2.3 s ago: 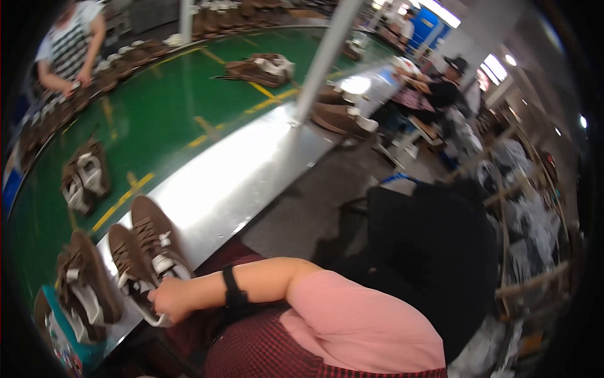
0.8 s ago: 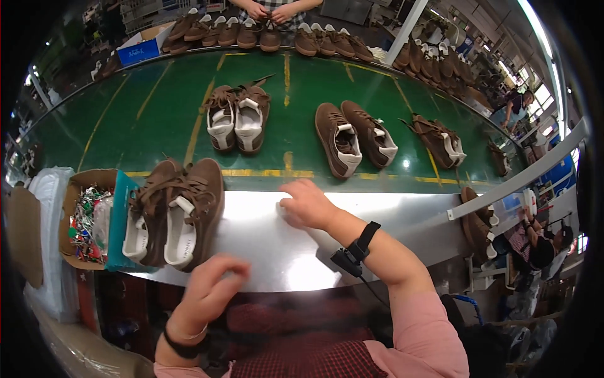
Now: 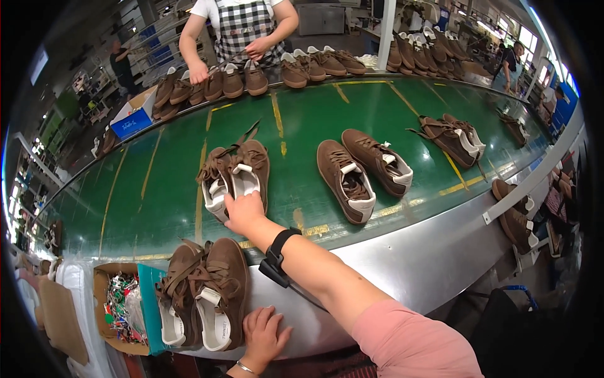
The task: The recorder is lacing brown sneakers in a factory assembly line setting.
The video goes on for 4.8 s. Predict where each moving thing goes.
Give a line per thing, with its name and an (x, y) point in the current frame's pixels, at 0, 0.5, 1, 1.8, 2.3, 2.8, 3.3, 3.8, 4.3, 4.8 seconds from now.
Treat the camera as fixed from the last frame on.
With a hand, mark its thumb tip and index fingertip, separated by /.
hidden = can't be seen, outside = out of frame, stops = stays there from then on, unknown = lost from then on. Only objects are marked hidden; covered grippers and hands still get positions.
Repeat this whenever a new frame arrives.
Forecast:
brown sneaker with white lining: (217, 182) (230, 184) (328, 313) (345, 340) (330, 344) (329, 372) outside (323, 354) (327, 372) outside
brown sneaker with white lining: (250, 175) (273, 167) (357, 266) (346, 265) stops
left hand: (290, 329)/(280, 318) (291, 330)/(282, 319) (272, 320)/(268, 312) (277, 313)/(272, 308) (279, 306)/(275, 301) outside/(326, 374) outside outside (321, 342)/(318, 326) (347, 333)/(346, 322)
right hand: (232, 221)/(230, 200) (233, 205)/(242, 193) (352, 336)/(351, 322) (344, 377)/(339, 375) (350, 377)/(344, 376) (352, 370)/(345, 363) (390, 365)/(390, 361) (411, 332)/(409, 327) (350, 373)/(342, 352) outside

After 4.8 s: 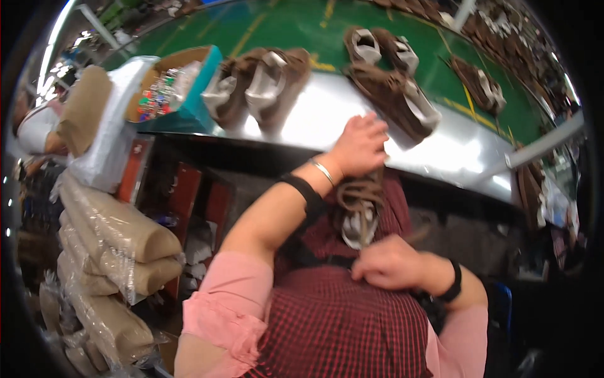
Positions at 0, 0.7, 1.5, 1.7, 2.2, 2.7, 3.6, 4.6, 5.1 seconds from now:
brown sneaker with white lining: (361, 197) (364, 182) (368, 182) (365, 181) (386, 199) (364, 178) (367, 178) (363, 175) (359, 173)
left hand: (382, 156)/(385, 142) (349, 206)/(351, 195) (341, 208)/(341, 198) (291, 165)/(290, 160) (369, 162)/(375, 160) (319, 139)/(334, 152) (345, 201)/(344, 182) (283, 169)/(283, 164) (383, 220)/(380, 244)
right hand: (364, 276)/(355, 271) (448, 218)/(452, 213) (446, 259)/(445, 258) (479, 205)/(482, 198) (440, 193)/(428, 112) (367, 215)/(369, 204) (420, 174)/(409, 183) (412, 183)/(406, 189) (394, 303)/(384, 292)

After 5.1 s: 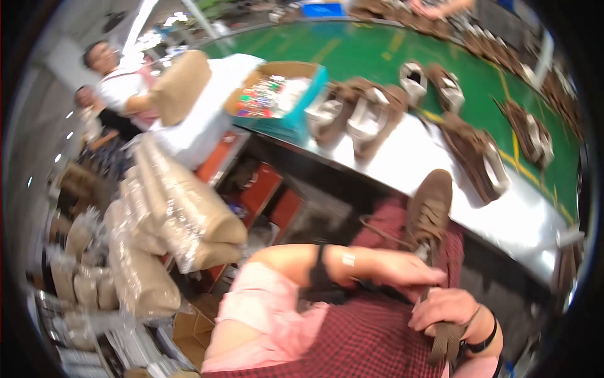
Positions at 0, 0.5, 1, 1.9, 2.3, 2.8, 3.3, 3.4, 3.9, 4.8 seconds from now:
left hand: (436, 263)/(426, 286) (434, 292)/(437, 291) (424, 263)/(412, 266) (412, 300)/(410, 288) (410, 298)/(415, 288) (406, 296)/(410, 283) (403, 295)/(406, 281) (402, 298)/(408, 286) (400, 284)/(404, 277) (409, 285)/(413, 269)
right hand: (421, 338)/(417, 326) (410, 277)/(410, 260) (421, 279)/(418, 275) (428, 265)/(429, 259) (427, 258)/(424, 248) (428, 256)/(428, 250) (431, 263)/(430, 257) (432, 265)/(430, 261) (420, 250)/(424, 250) (427, 254)/(430, 249)

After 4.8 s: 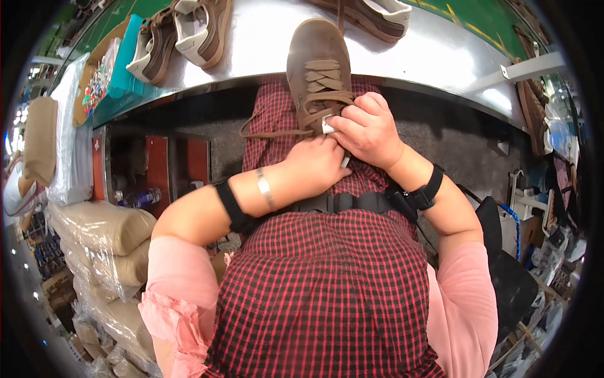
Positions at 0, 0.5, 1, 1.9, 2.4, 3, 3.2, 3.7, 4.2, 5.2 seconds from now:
brown sneaker with white lining: (321, 87) (319, 91) (319, 89) (319, 93) (320, 92) (329, 88) (328, 90) (341, 78) (328, 95) (316, 90)
left hand: (338, 174)/(333, 155) (315, 135)/(323, 119) (310, 135)/(317, 123) (309, 125)/(314, 90) (287, 132)/(287, 118) (308, 112)/(296, 104) (303, 111)/(290, 113) (330, 102)/(315, 98) (292, 122)/(297, 128) (292, 134)/(292, 128)
right hand: (337, 131)/(336, 124) (339, 141)/(337, 126) (343, 112)/(333, 89) (343, 127)/(347, 119) (368, 129)/(371, 125) (344, 114)/(340, 100) (367, 109)/(369, 103) (336, 107)/(336, 97) (361, 111)/(358, 105) (386, 117)/(379, 113)

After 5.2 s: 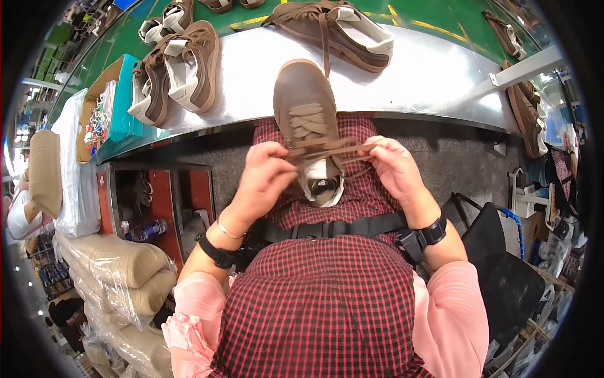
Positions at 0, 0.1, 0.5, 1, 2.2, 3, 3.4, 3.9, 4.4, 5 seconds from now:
brown sneaker with white lining: (309, 130) (319, 126) (319, 129) (300, 131) (306, 139) (283, 140) (294, 131) (286, 127) (299, 123) (262, 69)
left hand: (288, 173)/(288, 168) (275, 173)/(272, 170) (242, 161)/(234, 165) (209, 159)/(207, 174) (324, 76)/(321, 57) (281, 141)/(302, 158) (225, 136)/(250, 148) (332, 228)/(329, 225) (335, 197)/(333, 194) (287, 109)/(285, 93)
right hand: (376, 151)/(370, 147) (388, 152)/(382, 150) (377, 145)/(379, 145) (411, 134)/(412, 144) (320, 224)/(328, 214) (352, 224)/(333, 191) (341, 187)/(333, 179) (327, 153)/(329, 149) (320, 174)/(319, 169) (297, 85)/(296, 64)

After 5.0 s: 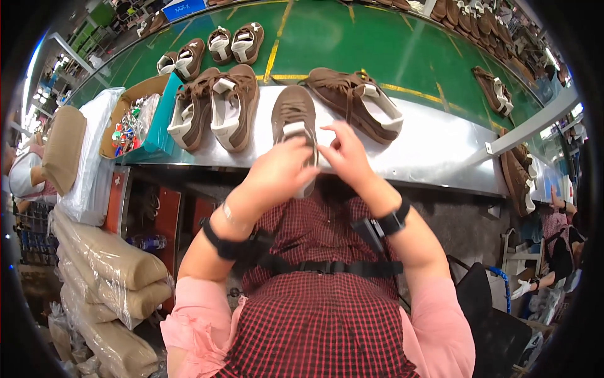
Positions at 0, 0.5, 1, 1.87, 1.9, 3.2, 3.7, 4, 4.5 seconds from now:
brown sneaker with white lining: (294, 128) (296, 135) (294, 130) (310, 128) (310, 128) (311, 130) (308, 126) stops
left hand: (310, 167)/(310, 153) (285, 163)/(279, 155) (314, 167)/(309, 165) (235, 78)/(235, 70) (230, 73)/(229, 65) (218, 58)/(218, 53) (212, 58)/(211, 49) (222, 52)/(220, 44) (283, 190)/(288, 183)
right hand: (320, 147)/(322, 129) (312, 156)/(319, 132) (317, 156)/(319, 138) (334, 146)/(336, 130) (334, 145)/(336, 129) (338, 143)/(341, 126) (331, 142)/(335, 126) (331, 143)/(333, 126) (330, 132)/(334, 121)

